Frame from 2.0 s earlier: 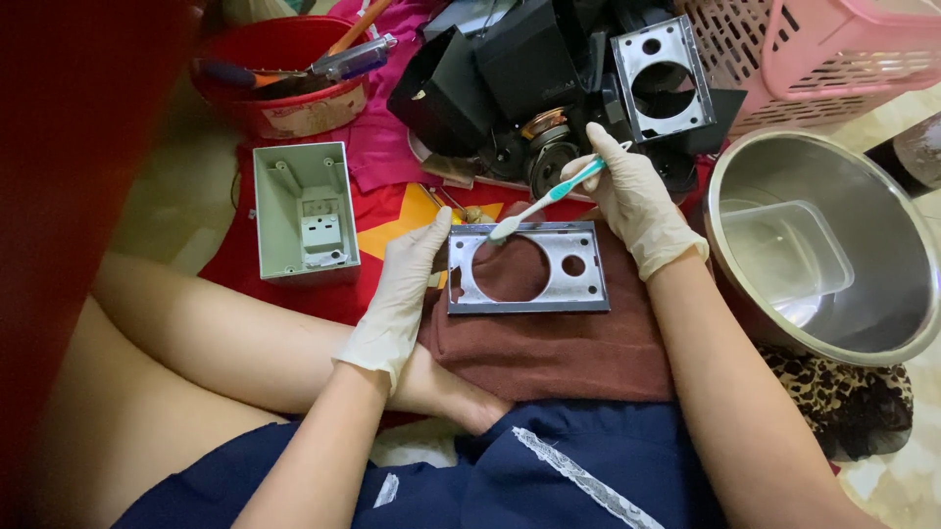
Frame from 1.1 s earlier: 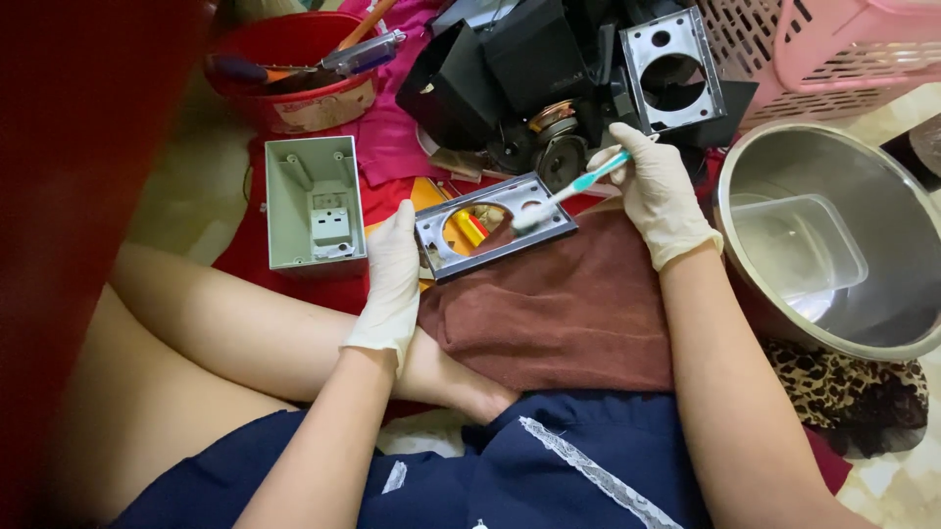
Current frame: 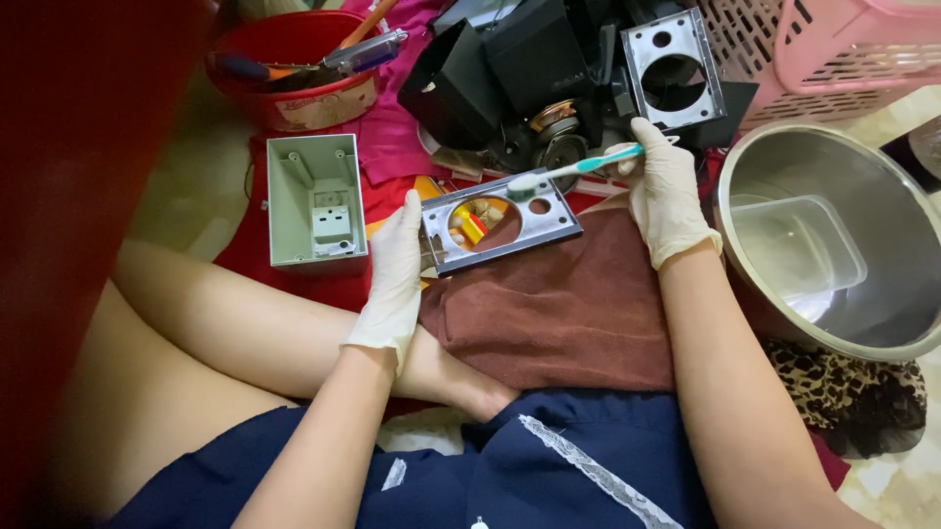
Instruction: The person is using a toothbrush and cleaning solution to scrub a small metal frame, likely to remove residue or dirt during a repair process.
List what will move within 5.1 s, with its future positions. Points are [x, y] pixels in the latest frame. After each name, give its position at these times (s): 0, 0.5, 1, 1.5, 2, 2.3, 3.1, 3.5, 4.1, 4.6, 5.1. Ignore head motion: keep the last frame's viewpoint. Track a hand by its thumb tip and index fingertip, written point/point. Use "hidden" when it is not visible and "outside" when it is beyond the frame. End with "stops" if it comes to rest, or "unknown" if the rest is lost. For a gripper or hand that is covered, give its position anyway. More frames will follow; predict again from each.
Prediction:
gray rectangular speaker frame: [498, 223] [511, 222] [590, 201] [575, 273] [574, 269] [534, 239] [526, 262] stops
teal and white toothbrush: [584, 166] [628, 141] [659, 146] [656, 153] [657, 148] [630, 156] [591, 184] [589, 195] [587, 184] [586, 177] [583, 177]
left hand: [412, 195]/[418, 201] [427, 184]/[440, 186] [556, 227]/[552, 193] [540, 270]/[532, 250] [522, 250]/[502, 256] [490, 186]/[482, 205] [444, 195]/[470, 217] [448, 195]/[464, 218] [445, 194]/[459, 208] [456, 203]/[463, 215] [457, 210]/[459, 215]
right hand: [636, 116]/[626, 144] [687, 106]/[680, 137] [696, 116]/[690, 157] [696, 112]/[691, 156] [701, 104]/[696, 149] [685, 103]/[680, 150] [646, 97]/[623, 132] [621, 119]/[598, 142] [633, 107]/[605, 128] stops

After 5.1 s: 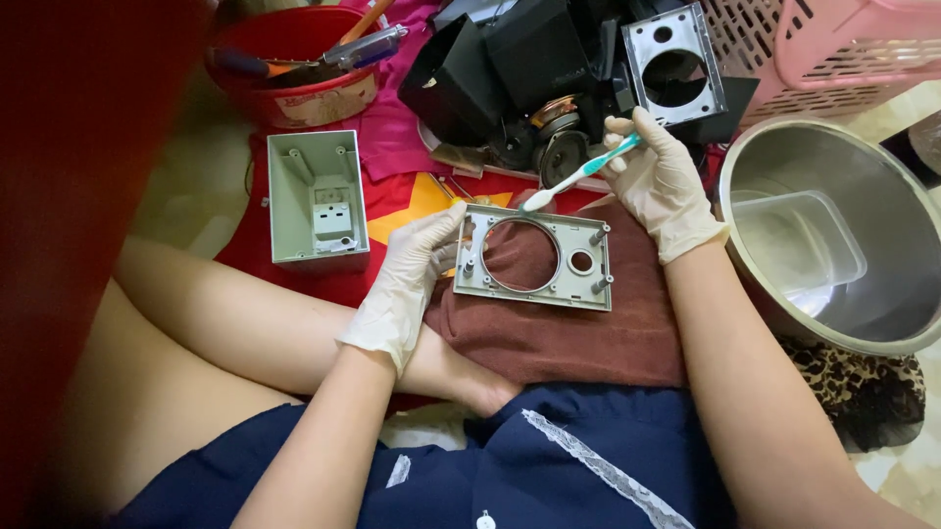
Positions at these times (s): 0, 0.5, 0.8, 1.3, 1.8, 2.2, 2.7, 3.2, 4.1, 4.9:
gray rectangular speaker frame: [534, 257] [528, 245] [525, 239] stops
left hand: [462, 203]/[463, 208] [454, 203]/[451, 205] [447, 200]/[445, 202] [443, 200]/[448, 202] [439, 203]/[449, 206] [439, 204]/[448, 204] stops

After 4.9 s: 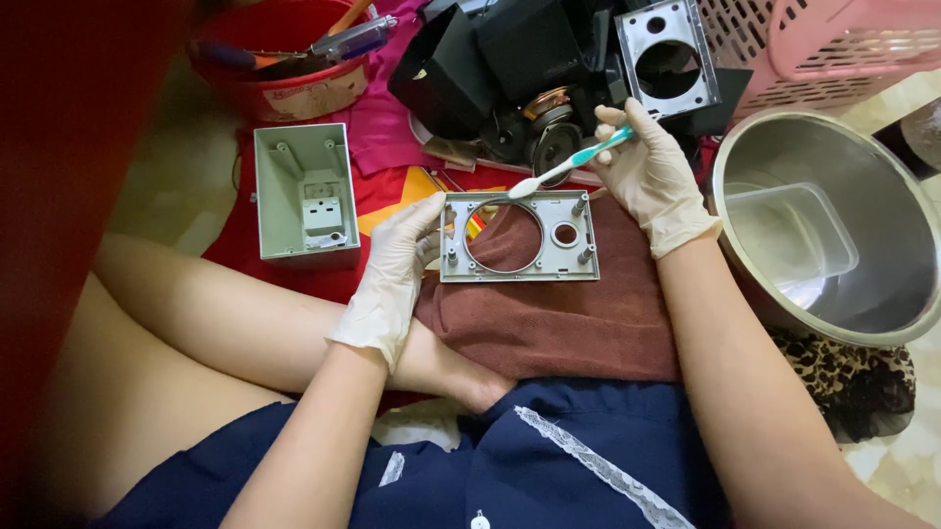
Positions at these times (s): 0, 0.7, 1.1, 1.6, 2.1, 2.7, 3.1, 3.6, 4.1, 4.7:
teal and white toothbrush: [578, 159] [571, 160] [557, 166] [538, 172] [532, 180] [517, 184] [530, 191] [524, 201] stops
right hand: [633, 94]/[606, 106] [631, 98]/[601, 110] [617, 111]/[587, 123] [607, 124]/[576, 127] [593, 135]/[564, 139] [571, 142]/[542, 154] [577, 132]/[553, 151] [573, 145]/[552, 163] stops

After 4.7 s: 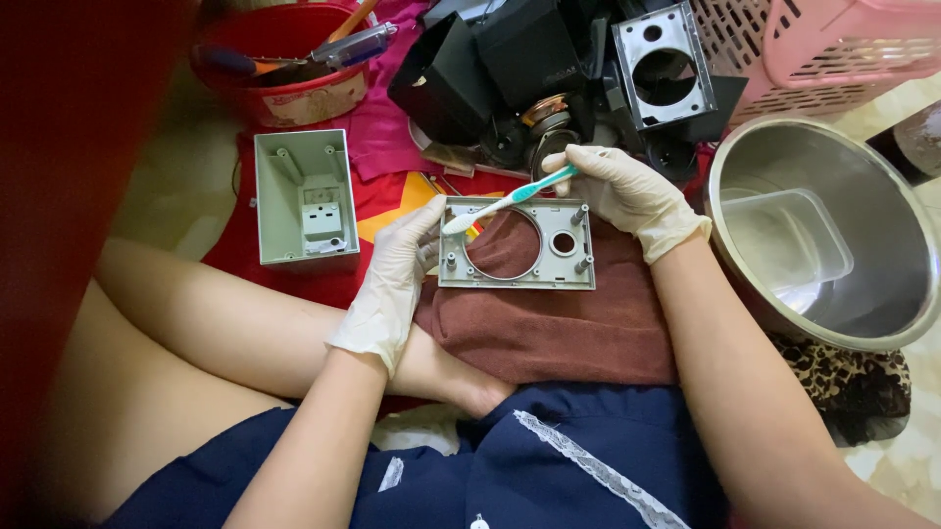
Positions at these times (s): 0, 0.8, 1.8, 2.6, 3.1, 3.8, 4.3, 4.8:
teal and white toothbrush: [518, 195] [520, 206] [531, 204] [525, 190] [515, 200] [550, 173] [585, 179] [593, 174]
right hand: [571, 146]/[551, 159] [569, 145]/[549, 161] [581, 134]/[556, 160] [584, 134]/[558, 156] [568, 149]/[550, 168] [621, 101]/[584, 138] [648, 92]/[627, 143] [659, 92]/[638, 141]

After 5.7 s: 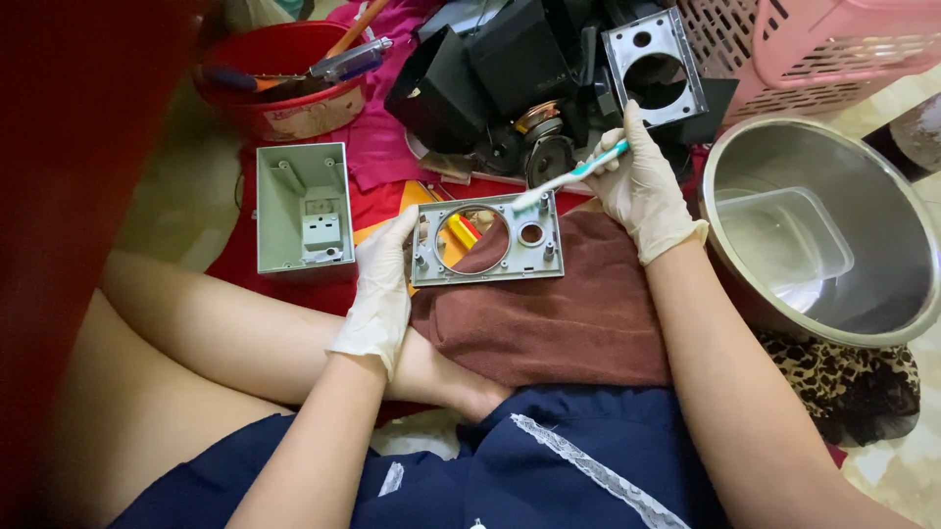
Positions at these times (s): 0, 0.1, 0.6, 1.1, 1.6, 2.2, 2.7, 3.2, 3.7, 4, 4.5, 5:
teal and white toothbrush: [578, 173] [586, 183] [579, 194] [579, 194] [583, 197] [585, 197] [585, 197] [580, 197] stops
left hand: [415, 208]/[406, 214] [415, 207]/[406, 212] [415, 212]/[411, 218] [416, 211]/[416, 218] [421, 205]/[424, 213] stops

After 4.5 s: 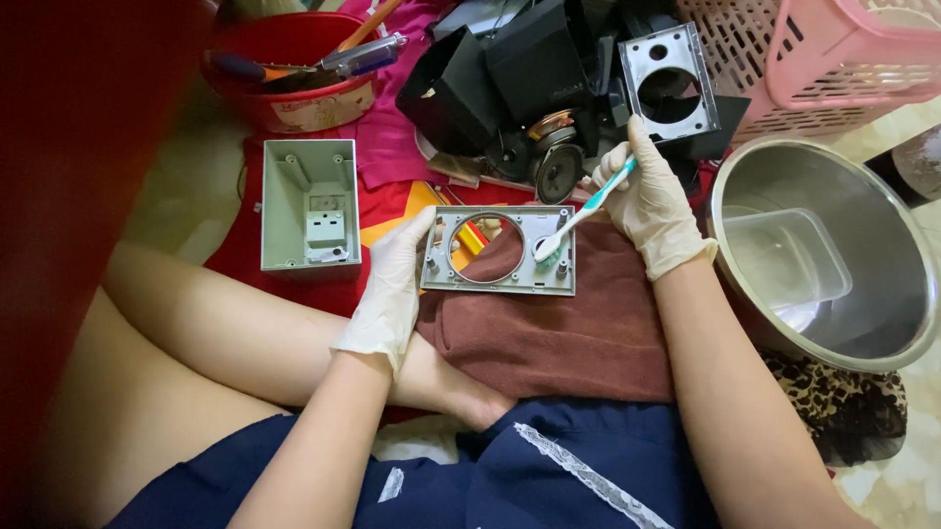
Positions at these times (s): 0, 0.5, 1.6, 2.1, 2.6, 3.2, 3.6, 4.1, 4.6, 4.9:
right hand: [648, 111]/[622, 164] [644, 111]/[618, 161] [643, 111]/[622, 155] [642, 113]/[621, 159] [640, 114]/[620, 159] [639, 114]/[619, 160] [634, 113]/[616, 164] [630, 114]/[611, 167] stops

